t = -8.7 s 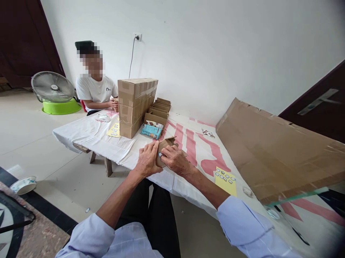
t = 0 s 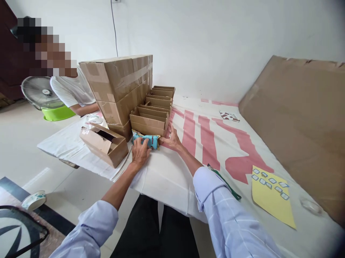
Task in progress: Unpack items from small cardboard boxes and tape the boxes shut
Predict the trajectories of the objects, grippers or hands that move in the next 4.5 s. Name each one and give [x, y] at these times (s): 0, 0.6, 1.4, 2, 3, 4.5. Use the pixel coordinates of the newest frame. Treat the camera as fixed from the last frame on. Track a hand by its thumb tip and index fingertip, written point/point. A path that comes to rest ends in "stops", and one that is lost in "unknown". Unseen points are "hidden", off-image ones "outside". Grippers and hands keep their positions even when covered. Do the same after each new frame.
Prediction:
small cardboard box: [104, 145] [104, 145] [104, 145] [113, 146] [151, 163] [165, 175]
turquoise tissue pack: [147, 141] [146, 138] [149, 128] stops
left hand: [149, 147]/[148, 139] [153, 146]/[152, 136] [157, 135]/[155, 125] [107, 129]/[102, 120] [128, 162]/[126, 156] [143, 178]/[143, 167]

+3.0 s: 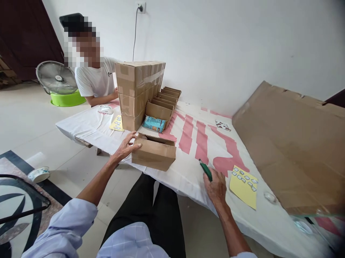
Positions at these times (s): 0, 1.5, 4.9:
small cardboard box: [154, 152] [165, 161] hidden
left hand: [140, 144]/[138, 141] [153, 155]/[152, 148] unknown
right hand: [205, 172]/[205, 167] [156, 149]/[156, 152] [271, 200]/[266, 196]

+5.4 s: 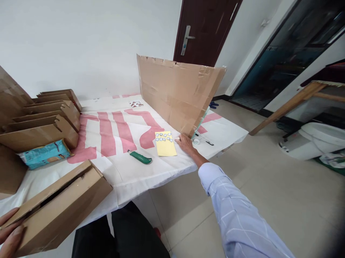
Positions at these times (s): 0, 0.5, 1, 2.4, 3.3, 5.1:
small cardboard box: hidden [60, 206] [57, 203] [61, 199] [61, 201] [82, 163]
purple tissue pack: hidden hidden hidden [73, 191] [72, 193] [37, 192]
right hand: [177, 140]/[177, 140] [179, 137]/[179, 138] [154, 130]/[154, 127] [89, 211]/[87, 204] [93, 182]/[96, 174] [74, 159]/[102, 153]

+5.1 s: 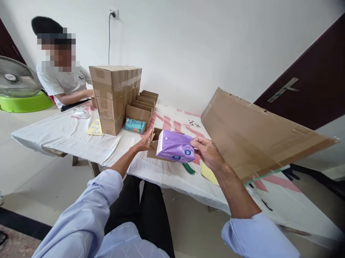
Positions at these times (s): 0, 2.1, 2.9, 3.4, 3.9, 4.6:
small cardboard box: [154, 143] [171, 146] stops
purple tissue pack: [176, 146] [135, 158] [138, 141] [132, 158] [130, 160] [146, 162]
left hand: [156, 152]/[153, 127] [128, 153]/[132, 151] [122, 135]/[131, 133] [130, 160]/[129, 149] [127, 165]/[125, 153] [141, 171]/[141, 158]
right hand: [187, 142]/[194, 147] [144, 158]/[141, 158] [151, 144]/[145, 140] [151, 159]/[148, 151] outside [153, 171]/[153, 157]

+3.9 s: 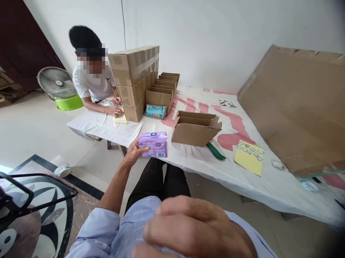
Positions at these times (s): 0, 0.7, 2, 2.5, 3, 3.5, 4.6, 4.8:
small cardboard box: [195, 129] [195, 129] [194, 127] [186, 119] [187, 123] stops
purple tissue pack: [153, 145] [169, 147] [172, 149] stops
small blue-edged sticker: hidden hidden [167, 116] [167, 116] [181, 119] stops
left hand: [151, 149]/[148, 138] [165, 155]/[163, 144] [181, 141]/[182, 119] [181, 137]/[179, 113] [187, 137]/[186, 112] stops
right hand: outside/[143, 257] [176, 157]/[177, 143] [205, 128]/[206, 129] [194, 120]/[192, 120] [188, 123]/[188, 122] [188, 122]/[188, 123] [189, 121]/[190, 126] [189, 121]/[190, 126]

